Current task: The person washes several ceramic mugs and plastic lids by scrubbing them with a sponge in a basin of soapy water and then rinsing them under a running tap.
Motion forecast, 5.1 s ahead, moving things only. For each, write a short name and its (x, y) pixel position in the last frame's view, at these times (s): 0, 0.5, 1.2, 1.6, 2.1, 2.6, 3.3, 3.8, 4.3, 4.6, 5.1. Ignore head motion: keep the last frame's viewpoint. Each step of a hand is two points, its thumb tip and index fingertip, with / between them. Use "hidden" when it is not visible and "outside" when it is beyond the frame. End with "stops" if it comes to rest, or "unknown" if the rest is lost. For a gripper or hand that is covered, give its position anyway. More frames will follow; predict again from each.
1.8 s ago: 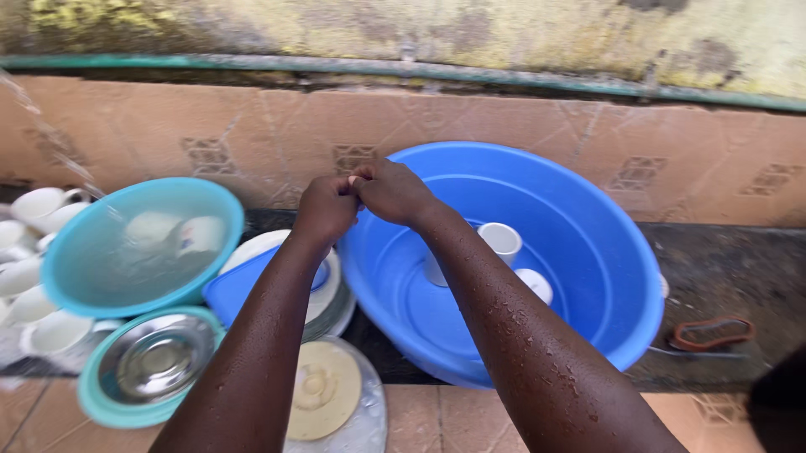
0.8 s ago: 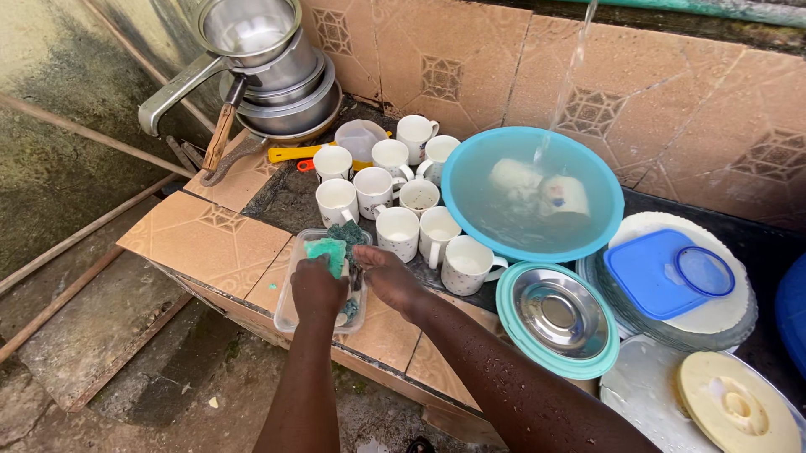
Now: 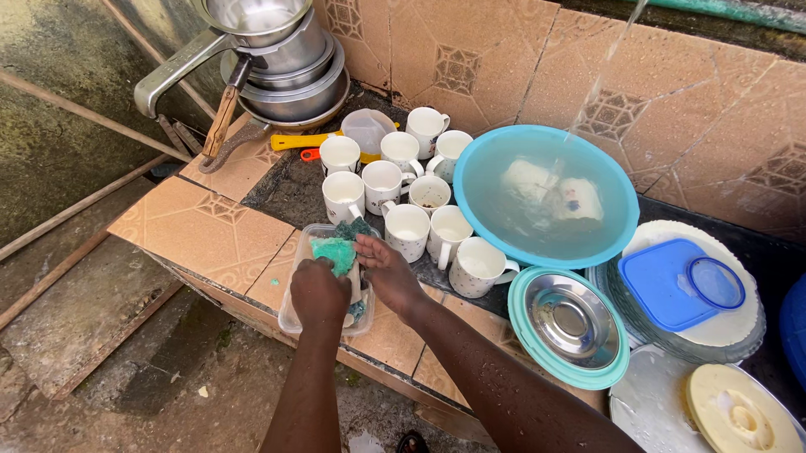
green sponge: (334, 254) (354, 262) (392, 232) (571, 191) (556, 147) (561, 176) (572, 244) (594, 254) (612, 247) (608, 252) (603, 259)
white soap bar: (355, 283) (352, 261) (348, 234) (472, 195) (517, 164) (559, 183) (513, 191) (536, 206) (534, 207) (563, 213) (550, 213)
left hand: (343, 276)/(329, 266) (340, 253)/(346, 248) (358, 246)/(336, 228) (478, 177)/(478, 174) (524, 141)/(517, 150) (574, 192)/(559, 171) (527, 196)/(510, 179) (555, 211)/(537, 193) (555, 208)/(539, 190) (582, 214)/(568, 194) (572, 217)/(559, 198)
right hand: (366, 274)/(357, 236) (370, 240)/(362, 243) (400, 230)/(405, 217) (550, 214)/(549, 194) (528, 162)/(516, 160) (561, 183)/(531, 170) (546, 223)/(521, 204) (558, 228)/(516, 218) (567, 222)/(532, 205) (568, 228)/(529, 216) (557, 234)/(518, 230)

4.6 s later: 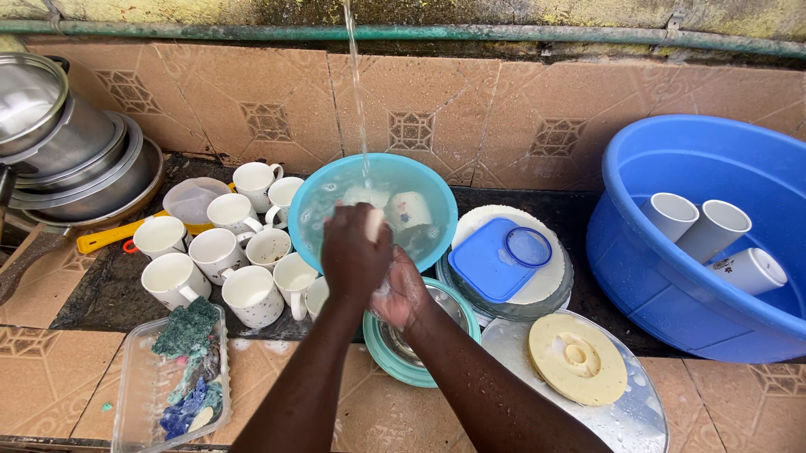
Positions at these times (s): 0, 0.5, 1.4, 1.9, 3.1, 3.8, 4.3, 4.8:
green sponge: (380, 259) (387, 264) (331, 254) (293, 289) (352, 241) (386, 264) (392, 265) (370, 260)
white soap bar: (374, 225) (365, 228) (406, 267) (374, 290) (169, 384) stops
white mug with red and blue flowers: (409, 210) (409, 210) (409, 210) (409, 210) (409, 210) (393, 218) (407, 194) (414, 187)
left hand: (383, 223)/(368, 208) (377, 229)/(363, 214) (414, 268)/(396, 237) (364, 297)/(347, 271) (353, 211)/(347, 241) (385, 236)/(374, 233) (394, 245)/(373, 224) (370, 245)/(360, 235)
right hand: (385, 237)/(350, 237) (382, 244)/(350, 251) (383, 241)/(348, 222) (340, 262)/(299, 256) (386, 235)/(381, 217) (391, 235)/(398, 213) (398, 211)/(423, 170) (414, 184)/(437, 167)

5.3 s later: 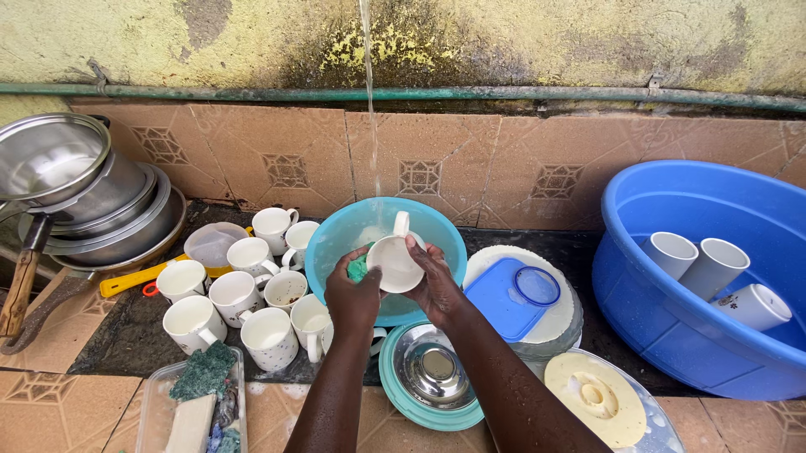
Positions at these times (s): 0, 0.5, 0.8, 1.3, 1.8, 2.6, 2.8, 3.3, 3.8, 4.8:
green sponge: (358, 268) (361, 269) (369, 235) (402, 268) (408, 271) (419, 277) (395, 290) hidden hidden (357, 252)
white mug with red and blue flowers: (397, 260) (398, 279) (402, 274) (389, 267) (402, 271) (414, 271) (398, 291) (397, 280) (403, 288) (416, 291)
left hand: (379, 266)/(370, 248) (378, 274)/(376, 259) (365, 253)/(366, 237) (422, 287)/(416, 270) (386, 300)/(396, 284) (403, 286)/(406, 271) (397, 317)/(407, 312) (429, 327)/(427, 274) (432, 319)/(425, 292) (364, 265)/(348, 250)
right hand: (415, 236)/(411, 240) (413, 228)/(402, 247) (426, 228)/(413, 242) (405, 215)/(396, 240) (401, 219)/(398, 237) (445, 233)/(424, 242) (416, 234)/(400, 256) (411, 226)/(399, 247) (418, 234)/(406, 258) (445, 244)/(430, 258)

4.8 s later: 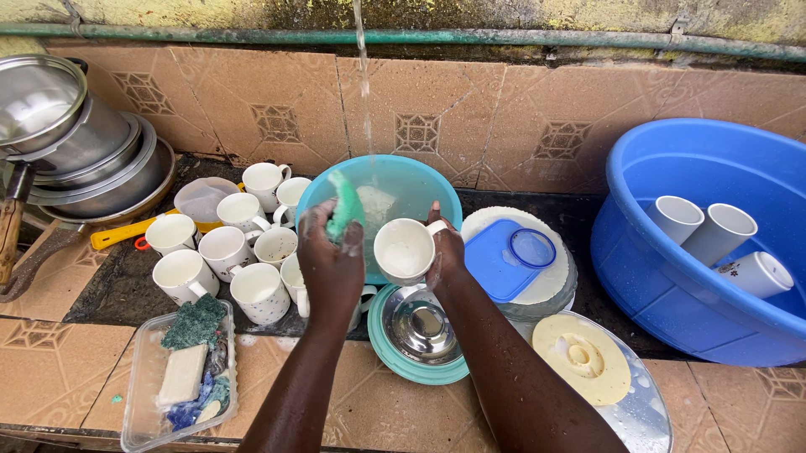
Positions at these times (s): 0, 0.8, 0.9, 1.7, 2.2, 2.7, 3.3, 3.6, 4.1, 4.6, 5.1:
green sponge: (343, 206) (371, 241) (369, 238) (358, 208) (384, 203) (368, 198) (366, 195) (338, 203) (374, 209) (386, 234) (325, 203)
white mug with red and blue flowers: (405, 249) (394, 252) (385, 250) (384, 260) (385, 250) (383, 244) (378, 242) (372, 224) (372, 206) (369, 206) (361, 227)
left hand: (349, 221)/(333, 204) (381, 278)/(395, 263) (395, 286)/(403, 267) (352, 191)/(354, 198) (378, 232)/(362, 231) (363, 204)/(355, 197) (352, 192)/(360, 190) (323, 218)/(332, 210) (391, 235)/(378, 191) (385, 239)/(369, 200) (325, 203)/(310, 184)
right hand: (437, 203)/(422, 217) (390, 191)/(387, 216) (391, 190)/(385, 209) (412, 245)/(393, 237) (397, 231)/(383, 221) (401, 229)/(394, 214) (415, 219)/(398, 208) (417, 222)/(387, 216) (398, 208)/(371, 204) (386, 214)/(369, 207) (374, 220)/(362, 212)

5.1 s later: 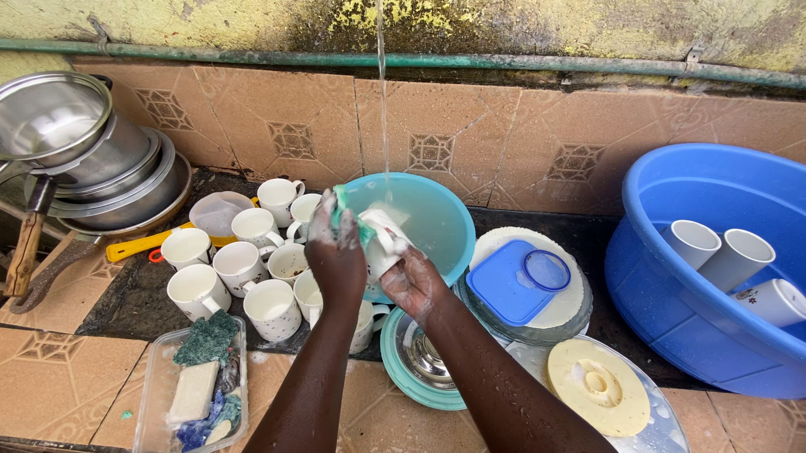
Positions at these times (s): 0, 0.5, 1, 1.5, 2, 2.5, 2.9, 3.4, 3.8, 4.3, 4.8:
green sponge: (350, 219) (398, 241) (391, 246) (385, 251) hidden hidden hidden (448, 257) (391, 244) (343, 239) (379, 241)
white mug with red and blue flowers: (382, 243) (383, 238) (359, 255) (387, 268) (337, 295) (366, 277) (379, 270) (383, 272) (409, 268) (391, 264) (378, 220)
left hand: (350, 219)/(336, 200) (390, 239)/(391, 214) (408, 259)/(398, 228) (370, 235)/(367, 216) (383, 270)/(341, 235) (404, 262)/(389, 245) (415, 235)/(408, 211) (427, 242)/(420, 223) (379, 222)/(367, 206) (339, 224)/(309, 213) (374, 235)/(360, 217)
right hand: (395, 236)/(382, 228) (393, 241)/(375, 238) (395, 249)/(380, 244) (390, 251)/(379, 244) (382, 279)/(366, 267) (402, 261)/(379, 253) (423, 257)/(402, 253) (425, 251)/(403, 250) (416, 243)/(396, 242) (411, 239)/(383, 232) (395, 221)/(371, 216)

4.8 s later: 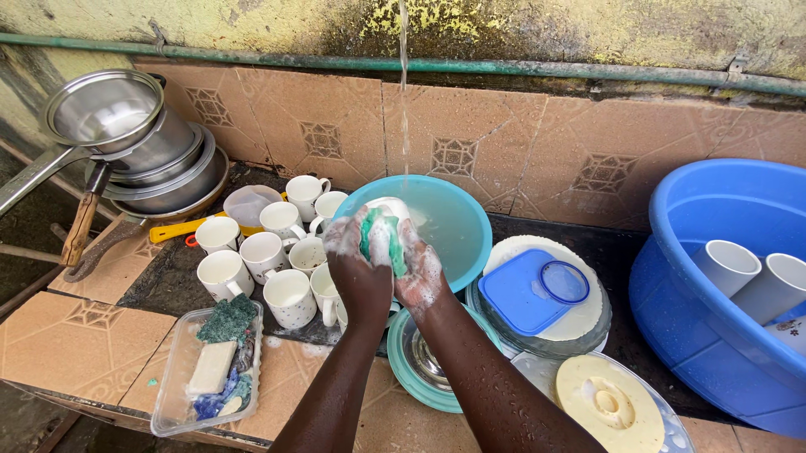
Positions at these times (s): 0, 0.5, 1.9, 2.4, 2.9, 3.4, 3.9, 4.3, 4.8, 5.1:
green sponge: (382, 239) (375, 262) (329, 276) (345, 271) (364, 266) (353, 252) (364, 261) (391, 244) (347, 228) (368, 226)
white mug with red and blue flowers: (387, 220) (378, 224) (361, 233) (364, 230) (368, 244) (359, 240) (384, 235) (402, 263) (369, 275) (393, 252)
left hand: (377, 233)/(364, 215) (373, 271)/(368, 253) (329, 289)/(322, 272) (344, 289)/(336, 269) (374, 289)/(372, 271) (366, 274)/(361, 254) (366, 280)/(372, 262) (376, 257)/(386, 235) (341, 203)/(353, 213) (367, 245)/(360, 219)
right hand: (403, 222)/(381, 216) (392, 229)/(359, 233) (386, 231)/(363, 213) (385, 237)/(356, 234) (388, 247)/(365, 240) (381, 233)/(350, 236) (409, 234)/(379, 227) (391, 255)/(384, 245) (374, 272)/(370, 257) (387, 238)/(375, 228)

